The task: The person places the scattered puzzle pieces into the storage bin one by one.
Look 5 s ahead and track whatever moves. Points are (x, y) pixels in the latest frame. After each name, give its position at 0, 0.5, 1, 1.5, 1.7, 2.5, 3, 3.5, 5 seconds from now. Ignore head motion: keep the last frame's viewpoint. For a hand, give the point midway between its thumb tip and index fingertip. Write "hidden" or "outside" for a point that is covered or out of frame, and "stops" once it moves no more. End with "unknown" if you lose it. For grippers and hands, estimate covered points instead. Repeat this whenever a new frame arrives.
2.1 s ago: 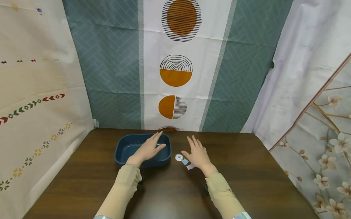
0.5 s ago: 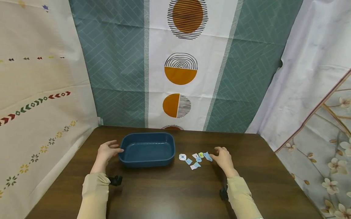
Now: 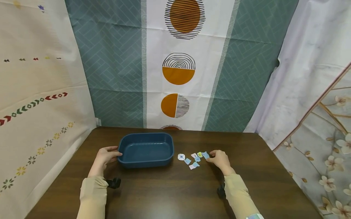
light blue puzzle piece: (206, 156) (206, 155) (205, 154) (206, 154) (206, 153) (197, 137) (176, 127) (158, 129) (133, 147)
right hand: (207, 157) (207, 158) (205, 158) (206, 156) (207, 155) (196, 138) (176, 128) (157, 131) (133, 147)

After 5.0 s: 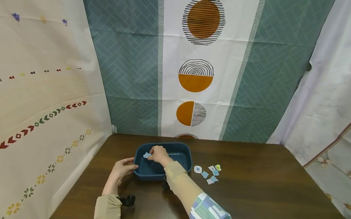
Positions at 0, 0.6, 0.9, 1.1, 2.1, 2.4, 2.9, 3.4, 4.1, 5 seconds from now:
right hand: (147, 156) (147, 158) (147, 159) (148, 160) (149, 153) (152, 146) (170, 138) (197, 139) (213, 153) (214, 168)

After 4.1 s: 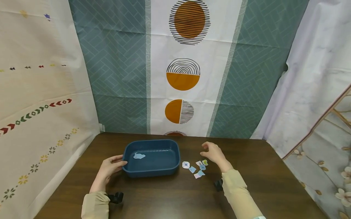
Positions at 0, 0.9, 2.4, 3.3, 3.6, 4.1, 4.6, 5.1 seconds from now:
pink and blue puzzle piece: (201, 165) (201, 165) (199, 164) (199, 161) (198, 159) (190, 152) (177, 145) (164, 144)
right hand: (200, 150) (201, 164) (200, 167) (199, 163) (198, 161) (189, 153) (176, 147) (163, 145)

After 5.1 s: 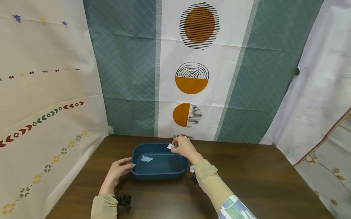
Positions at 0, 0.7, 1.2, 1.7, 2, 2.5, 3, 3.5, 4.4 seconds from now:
pink and blue puzzle piece: (172, 147) (162, 154) (159, 157) (157, 157) (157, 158) (158, 159) (157, 159) (161, 159) (161, 159)
right hand: (171, 148) (160, 155) (158, 158) (157, 159) (157, 159) (157, 158) (157, 157) (158, 156) (179, 140)

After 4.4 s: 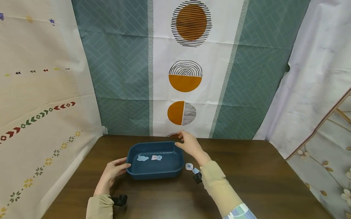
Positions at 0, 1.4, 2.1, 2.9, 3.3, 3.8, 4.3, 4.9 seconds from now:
round white puzzle piece: (189, 167) (189, 167) (189, 166) (189, 165) (190, 162) (189, 154) (179, 146) (168, 148)
right hand: (174, 139) (188, 163) (188, 165) (188, 164) (189, 160) (188, 152) (177, 144) (167, 146)

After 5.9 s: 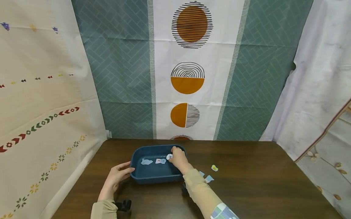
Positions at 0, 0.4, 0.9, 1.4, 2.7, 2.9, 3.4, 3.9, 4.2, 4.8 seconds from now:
right hand: (168, 156) (169, 157) (170, 157) (169, 157) (190, 148) (196, 152) (204, 162) (207, 171) (207, 174) (208, 177)

